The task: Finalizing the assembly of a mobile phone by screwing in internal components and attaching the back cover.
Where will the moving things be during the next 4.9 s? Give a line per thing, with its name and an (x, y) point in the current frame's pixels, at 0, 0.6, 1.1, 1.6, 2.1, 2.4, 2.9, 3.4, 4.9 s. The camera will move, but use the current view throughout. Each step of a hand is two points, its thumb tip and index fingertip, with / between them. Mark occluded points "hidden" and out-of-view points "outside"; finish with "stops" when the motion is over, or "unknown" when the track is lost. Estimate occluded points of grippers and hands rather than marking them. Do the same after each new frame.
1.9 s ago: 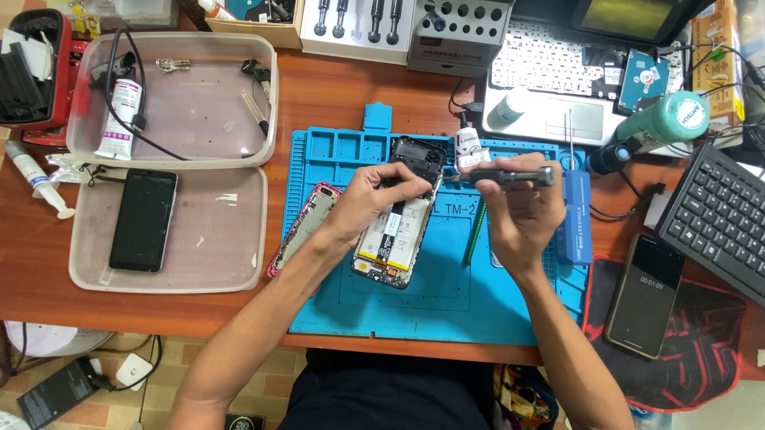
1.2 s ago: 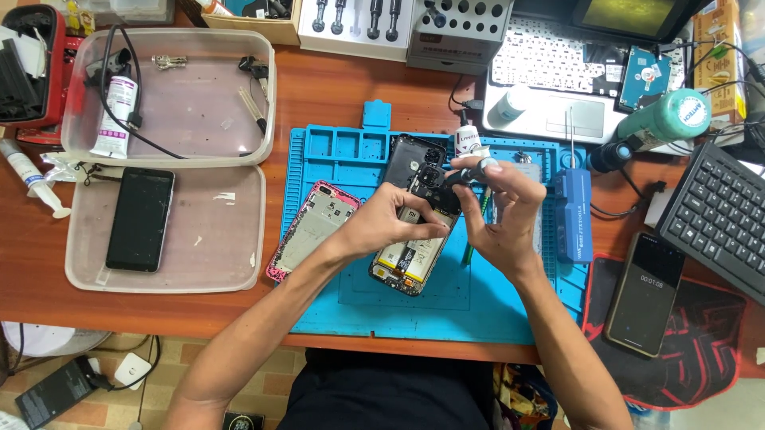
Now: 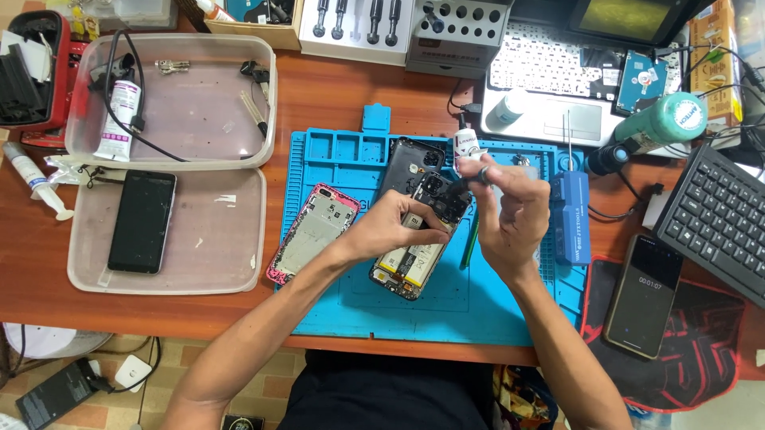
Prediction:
opened phone with exposed battery: (421, 236) (414, 227) (408, 213) (409, 214) (408, 214) (407, 213) (411, 222) (422, 246) (426, 254)
dark gray precision screwdriver: (470, 182) (473, 179) (494, 174) (494, 180) (490, 181) (479, 169) (493, 167) (473, 172) (474, 178)
left hand: (449, 241)/(449, 238) (445, 227)/(443, 225) (436, 211)/(436, 205) (436, 210)/(436, 203) (436, 209)/(437, 202) (435, 210)/(435, 201) (441, 224)/(441, 213) (454, 249)/(455, 242) (456, 260)/(457, 260)
right hand: (470, 183)/(489, 174) (465, 183)/(473, 152) (485, 175)/(560, 134) (483, 187)/(538, 161) (474, 187)/(534, 157) (476, 183)/(518, 136) (488, 175)/(544, 140) (467, 185)/(500, 165) (476, 180)/(500, 170)

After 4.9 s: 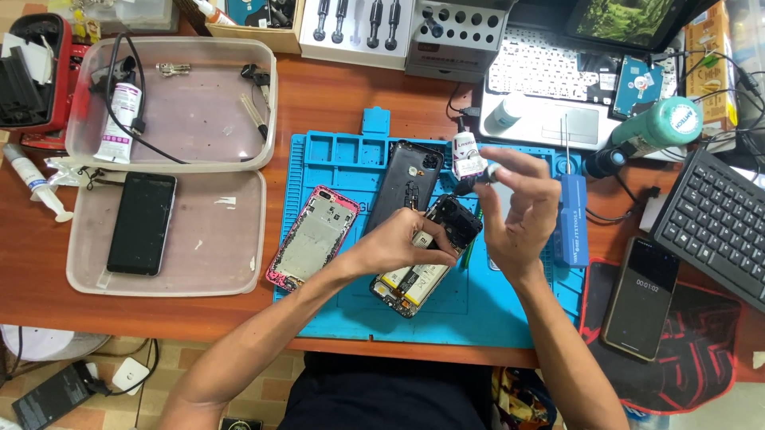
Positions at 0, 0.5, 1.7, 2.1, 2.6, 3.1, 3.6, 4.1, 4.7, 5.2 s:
opened phone with exposed battery: (427, 256) (424, 251) (403, 208) (403, 209) (402, 210) (403, 210) (403, 210) (403, 210) (416, 205) (429, 222)
dark gray precision screwdriver: (476, 180) (477, 180) (489, 171) (487, 172) (493, 172) (490, 172) (486, 176) (485, 173) (509, 164) (492, 170)
left hand: (457, 261)/(457, 261) (454, 258)/(452, 257) (430, 201)/(427, 189) (429, 200)/(428, 189) (428, 200)/(427, 190) (430, 198)/(431, 190) (430, 197)/(429, 189) (429, 197)/(429, 189) (433, 209)/(434, 202) (452, 235)/(451, 230)
right hand: (477, 181)/(501, 172) (475, 186)/(508, 174) (481, 178)/(499, 156) (479, 181)/(497, 161) (489, 178)/(508, 158) (483, 181)/(501, 160) (479, 182)/(494, 164) (475, 181)/(486, 160) (502, 170)/(517, 149) (476, 179)/(541, 148)

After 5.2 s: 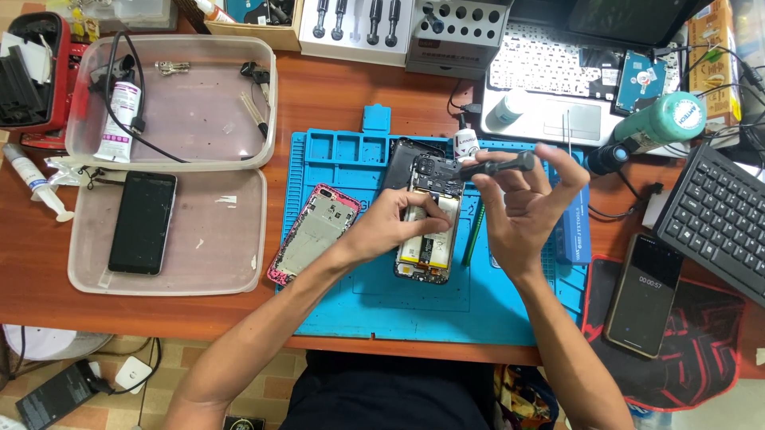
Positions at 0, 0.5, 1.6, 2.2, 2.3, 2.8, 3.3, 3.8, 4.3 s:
opened phone with exposed battery: (429, 220) (432, 230) (434, 245) (432, 245) (432, 246) (435, 239) (429, 226) (416, 205) (416, 207)
dark gray precision screwdriver: (493, 167) (459, 186) (457, 194) (444, 210) (447, 211) (441, 188) (448, 186) (487, 166) (484, 167)
left hand: (453, 232)/(452, 228) (451, 242)/(450, 238) (460, 249)/(458, 251) (460, 250)/(457, 252) (459, 249)/(456, 255) (462, 245)/(460, 245) (453, 224)/(448, 225) (430, 189)/(433, 197) (431, 189)/(434, 197)
right hand: (476, 176)/(542, 145) (451, 198)/(492, 178) (452, 197)/(469, 191) (460, 197)/(461, 160) (452, 198)/(463, 153) (438, 197)/(457, 166) (449, 194)/(484, 168) (477, 177)/(537, 148) (471, 180)/(533, 146)

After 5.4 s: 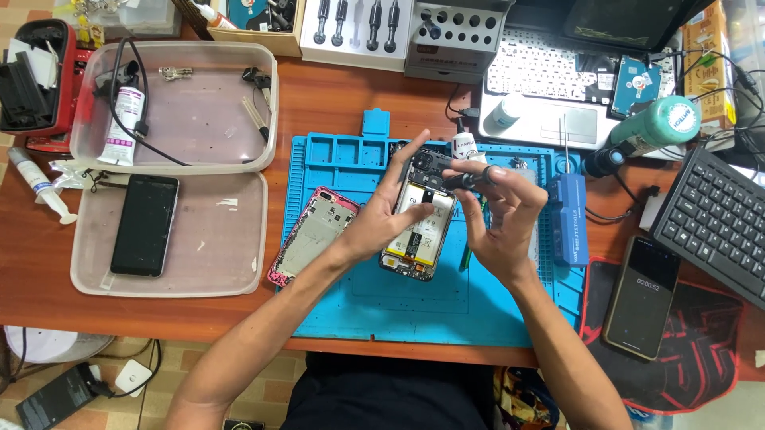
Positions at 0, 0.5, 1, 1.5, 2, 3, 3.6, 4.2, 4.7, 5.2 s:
opened phone with exposed battery: (422, 216) (425, 220) (427, 227) (429, 227) (429, 229) (428, 227) (405, 186) (350, 135) (390, 125) (358, 161)
dark gray precision screwdriver: (469, 179) (464, 181) (476, 194) (477, 184) (477, 183) (461, 188) (492, 163) (437, 189) (459, 214) (480, 162)
left hand: (434, 213)/(424, 134) (437, 220)/(437, 141) (445, 231)/(444, 152) (448, 231)/(448, 152) (448, 232)/(448, 152) (444, 224)/(436, 144) (413, 179)/(388, 121) (363, 145)/(335, 112) (389, 155)/(353, 89) (343, 125)/(348, 121)
right hand: (459, 192)/(500, 169) (455, 193)/(488, 173) (464, 196)/(489, 184) (469, 190)/(486, 177) (469, 186)/(488, 176) (448, 193)/(479, 167) (495, 158)/(501, 120) (435, 200)/(430, 185) (461, 214)/(461, 201) (496, 156)/(495, 142)

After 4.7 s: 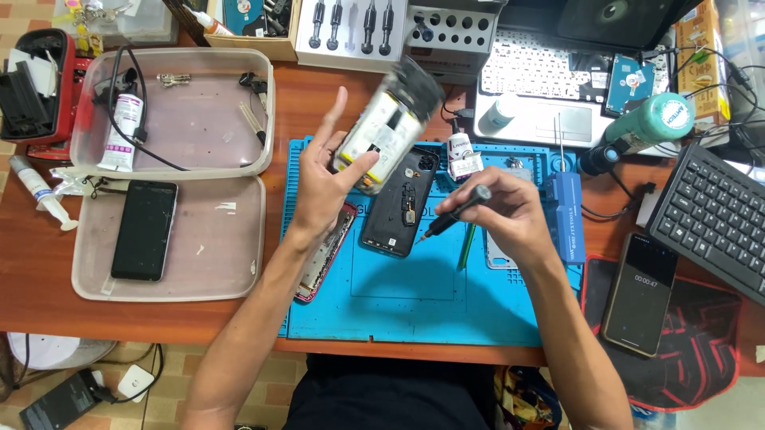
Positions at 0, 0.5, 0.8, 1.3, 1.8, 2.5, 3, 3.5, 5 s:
opened phone with exposed battery: (386, 127) (355, 162) (344, 158) (344, 157) (344, 156) (346, 158) (361, 175) (391, 202) (398, 209)
dark gray precision screwdriver: (455, 214) (476, 161) (461, 168) (444, 191) (429, 210) (417, 209) (471, 165) (472, 171) (480, 173)
left hand: (385, 156)/(348, 91) (340, 127)/(345, 123) (326, 121)/(334, 125) (326, 121)/(328, 119) (328, 117)/(327, 110) (334, 127)/(299, 97) (364, 146)/(371, 141) (418, 191)/(420, 177) (429, 207)/(427, 167)
right hand: (457, 213)/(457, 200) (492, 155)/(491, 141) (451, 177)/(444, 170) (417, 231)/(399, 221) (424, 213)/(413, 203) (411, 216)/(403, 208) (472, 165)/(476, 156) (479, 169)/(480, 157) (474, 171)/(478, 161)

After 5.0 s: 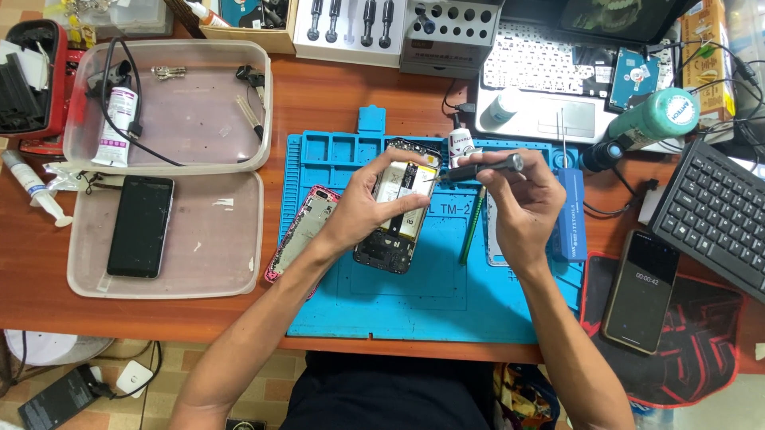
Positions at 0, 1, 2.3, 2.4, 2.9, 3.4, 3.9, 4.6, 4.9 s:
opened phone with exposed battery: (397, 207) (351, 165) (363, 177) (370, 183) (394, 202) (387, 197) (393, 205) (398, 216) (396, 223)
dark gray precision screwdriver: (480, 170) (418, 203) (465, 200) (496, 192) (508, 182) (475, 208) (485, 202) (463, 215) (461, 220)
small black phone speaker cover: hidden (409, 199) (433, 173) (442, 171) (443, 175) (426, 177) (432, 157) (415, 167) (413, 173)
left hand: (428, 204)/(427, 163) (349, 132)/(313, 78) (373, 148)/(386, 136) (380, 156)/(393, 154) (420, 185)/(422, 188) (407, 176)/(408, 185) (403, 179)/(391, 124) (411, 179)/(418, 165) (411, 171)/(415, 176)
right hand: (474, 168)/(478, 157) (408, 225)/(413, 192) (442, 178)/(438, 173) (469, 165)/(463, 168) (471, 160)/(455, 167) (444, 188)/(434, 167) (453, 175)/(451, 161) (442, 187)/(435, 176) (440, 192)/(432, 186)

